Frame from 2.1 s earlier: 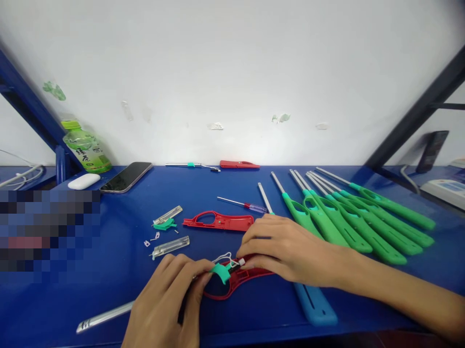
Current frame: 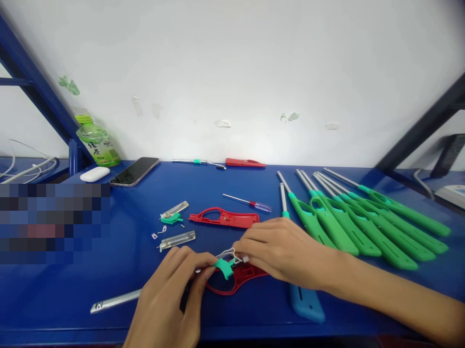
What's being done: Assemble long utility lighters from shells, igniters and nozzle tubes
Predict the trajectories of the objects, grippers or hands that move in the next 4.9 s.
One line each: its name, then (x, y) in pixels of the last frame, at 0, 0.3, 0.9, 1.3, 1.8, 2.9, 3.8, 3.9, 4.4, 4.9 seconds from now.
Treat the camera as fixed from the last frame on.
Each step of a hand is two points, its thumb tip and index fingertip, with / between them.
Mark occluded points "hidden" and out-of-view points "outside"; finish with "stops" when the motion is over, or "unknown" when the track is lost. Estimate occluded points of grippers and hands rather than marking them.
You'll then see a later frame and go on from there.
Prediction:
red lighter shell half (base): (240, 275) (241, 267) (240, 266) (241, 266) (243, 266) (244, 267) (242, 267) (242, 267) (244, 266) (244, 270)
metal nozzle tube with green collar: (131, 296) (130, 301) (130, 301) (131, 300) (133, 298) (140, 294) (148, 290) (148, 290) (192, 277) (127, 299)
left hand: (207, 267)/(216, 266) (208, 268)/(219, 264) (203, 268)/(224, 256) (204, 268)/(222, 259) (205, 267)/(225, 259) (219, 277)/(233, 262) (181, 289)/(195, 277) (179, 286)/(192, 273) (179, 287)/(193, 270) (204, 279)/(215, 259)
right hand: (241, 253)/(236, 254) (247, 258)/(243, 256) (251, 266)/(249, 267) (255, 263)/(248, 267) (259, 256)/(249, 262) (253, 274)/(259, 275) (248, 273)/(240, 253) (249, 272)/(240, 254) (248, 271)/(240, 257) (251, 273)/(229, 252)

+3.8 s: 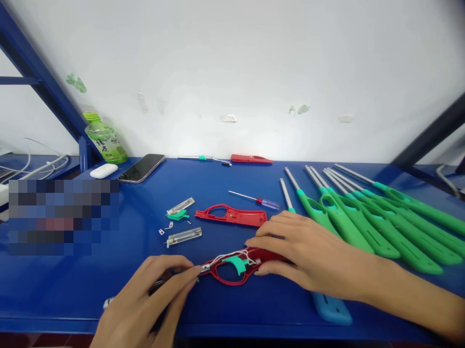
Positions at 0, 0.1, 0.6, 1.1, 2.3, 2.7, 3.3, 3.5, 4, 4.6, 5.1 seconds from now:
metal nozzle tube with green collar: (156, 284) (156, 285) (199, 274) (134, 293) (132, 294) (134, 293) (129, 295) (129, 296) (144, 308) stops
clear fuel tank: (185, 236) (185, 236) (185, 236) (185, 236) (185, 236) (185, 236) (185, 236) (185, 236) (185, 236) (210, 223) (253, 209)
small white valve lever: (161, 232) (161, 232) (161, 232) (161, 232) (161, 232) (161, 232) (161, 232) (161, 232) (161, 232) (160, 233) (162, 217)
left hand: (189, 284)/(202, 273) (186, 281)/(199, 269) (187, 283)/(200, 265) (211, 275)/(222, 256) (211, 274)/(225, 261) (209, 274)/(223, 263) (210, 274)/(223, 266) (208, 274)/(223, 264) (175, 259)/(187, 242) (161, 228)/(161, 231) (165, 216)/(160, 226)
right hand: (256, 271)/(247, 250) (257, 270)/(247, 251) (256, 269)/(248, 254) (259, 271)/(237, 249) (261, 275)/(234, 265) (261, 275)/(236, 267) (261, 276)/(238, 270) (260, 280)/(239, 263) (202, 230)/(200, 224) (218, 219)/(210, 218) (264, 207)/(255, 212)

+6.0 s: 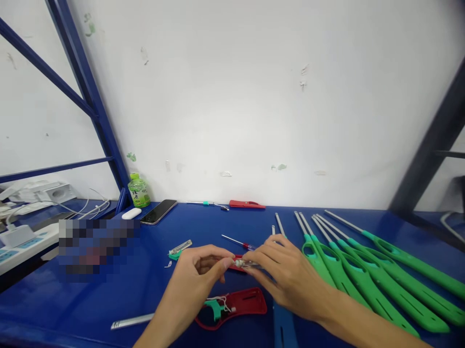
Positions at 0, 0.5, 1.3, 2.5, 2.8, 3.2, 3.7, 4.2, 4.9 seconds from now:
red lighter shell half (base): (232, 304) (232, 304) (232, 304) (232, 304) (232, 304) (232, 304) (237, 306) (237, 315) (238, 320)
green trigger with wired igniter: (215, 308) (215, 308) (215, 308) (215, 308) (215, 308) (215, 308) (222, 312) (222, 317) (223, 320)
clear fuel tank: (246, 263) (247, 266) (249, 268) (252, 279) (251, 264) (249, 273) (245, 284) (245, 299) (244, 292)
small white valve lever: (233, 259) (235, 265) (238, 269) (245, 284) (243, 267) (242, 276) (236, 286) (238, 305) (235, 296)
left hand: (236, 258)/(237, 264) (238, 260)/(238, 269) (237, 256)/(220, 270) (238, 276)/(222, 301) (232, 262)/(236, 258) (229, 290)/(229, 299) (225, 287)/(230, 297) (222, 295)/(231, 299) (221, 297)/(225, 298)
right hand: (248, 267)/(244, 266) (250, 268)/(241, 266) (254, 267)/(241, 264) (270, 271)/(251, 280) (256, 267)/(247, 268) (255, 272)/(248, 276) (246, 287)/(242, 283) (249, 296)/(244, 296) (246, 292)/(240, 293)

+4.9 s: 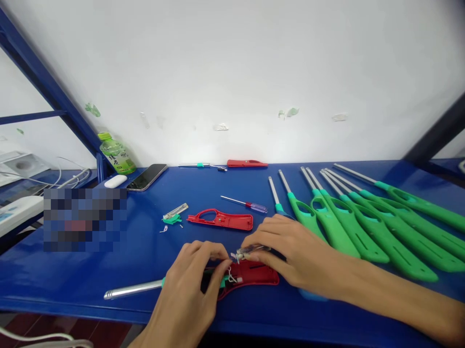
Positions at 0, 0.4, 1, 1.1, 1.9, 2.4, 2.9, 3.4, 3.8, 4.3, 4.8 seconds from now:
metal nozzle tube with green collar: (151, 285) (151, 285) (151, 285) (151, 285) (151, 285) (160, 280) (163, 282) (162, 279) (162, 277) (165, 273) (165, 273)
clear fuel tank: (247, 252) (249, 252) (246, 256) (246, 256) (246, 260) (247, 257) (247, 257) (249, 257) (252, 263) (252, 268) (252, 269)
small white valve lever: (237, 256) (236, 258) (237, 258) (237, 259) (238, 262) (240, 258) (239, 259) (241, 257) (243, 262) (244, 268) (244, 269)
left hand: (221, 258)/(226, 260) (219, 258)/(225, 266) (219, 261)/(225, 270) (220, 261)/(225, 270) (222, 265)/(226, 282) (228, 263)/(238, 263) (227, 264)/(242, 266) (224, 267)/(237, 259) (224, 285)/(227, 266) (223, 285)/(229, 266) (225, 285)/(236, 271)
right hand: (250, 252)/(242, 252) (249, 251)/(243, 254) (251, 251)/(247, 257) (251, 251)/(247, 259) (256, 252)/(248, 264) (260, 250)/(254, 261) (261, 250)/(253, 262) (258, 253)/(250, 258) (261, 266)/(250, 266) (263, 273)/(248, 274) (264, 275)/(252, 278)

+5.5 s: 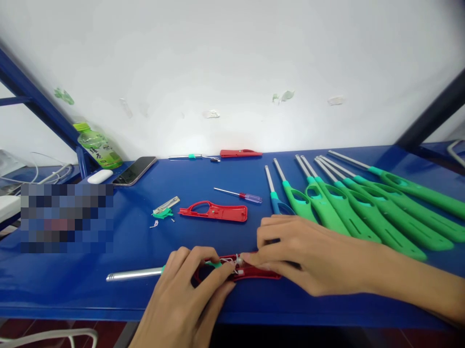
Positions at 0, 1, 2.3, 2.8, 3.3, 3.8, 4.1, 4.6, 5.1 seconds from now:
red lighter shell half (base): (240, 269) (239, 268) (228, 273) (228, 273) (228, 273) (230, 272) (231, 271) (230, 271) (229, 276)
red lighter shell half with green switch: (214, 211) (214, 211) (228, 244) (223, 261) (230, 238) (233, 237) (232, 240) (231, 245) (229, 256)
metal nozzle tube with green collar: (152, 272) (148, 276) (133, 277) (140, 275) (108, 279) (124, 275) (125, 273) (123, 273) (153, 270)
left hand: (219, 280)/(236, 263) (222, 276)/(234, 265) (175, 264)/(180, 233) (173, 266)/(188, 246) (183, 265)/(186, 235) (190, 264)/(205, 261) (188, 266)/(204, 263) (186, 265)/(204, 263) (171, 266)/(182, 246)
right hand: (260, 265)/(249, 273) (255, 262)/(252, 264) (254, 237)/(230, 230) (242, 278)/(224, 247) (249, 245)/(237, 230) (251, 242)/(237, 230) (251, 245)/(237, 233) (249, 250)/(237, 235) (245, 261)/(234, 245)

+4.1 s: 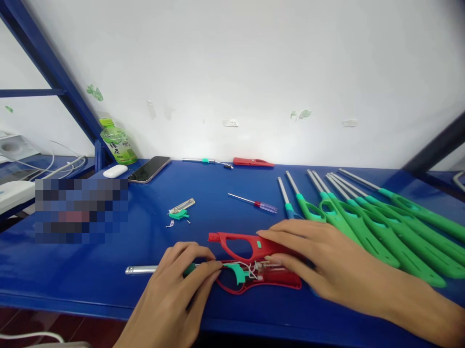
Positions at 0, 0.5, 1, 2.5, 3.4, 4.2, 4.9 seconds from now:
red lighter shell half (base): (254, 277) (253, 278) (252, 282) (251, 282) (251, 280) (265, 294) (246, 260)
red lighter shell half with green switch: (259, 246) (259, 251) (256, 261) (251, 271) (251, 269) (265, 283) (246, 252)
metal nozzle tube with green collar: (151, 269) (150, 269) (180, 268) (142, 270) (142, 261) (127, 284) (128, 269)
green trigger with wired igniter: (238, 273) (239, 274) (239, 272) (238, 274) (238, 271) (251, 288) (234, 261)
left hand: (209, 268)/(226, 267) (208, 267)/(226, 267) (196, 266)/(207, 247) (201, 272)/(222, 259) (198, 267)/(207, 259) (183, 283)/(218, 266) (191, 267)/(206, 243)
right hand: (275, 253)/(258, 239) (274, 258)/(258, 242) (271, 269)/(254, 252) (263, 285)/(251, 263) (260, 285)/(249, 257) (272, 294)/(250, 267) (267, 251)/(263, 256)

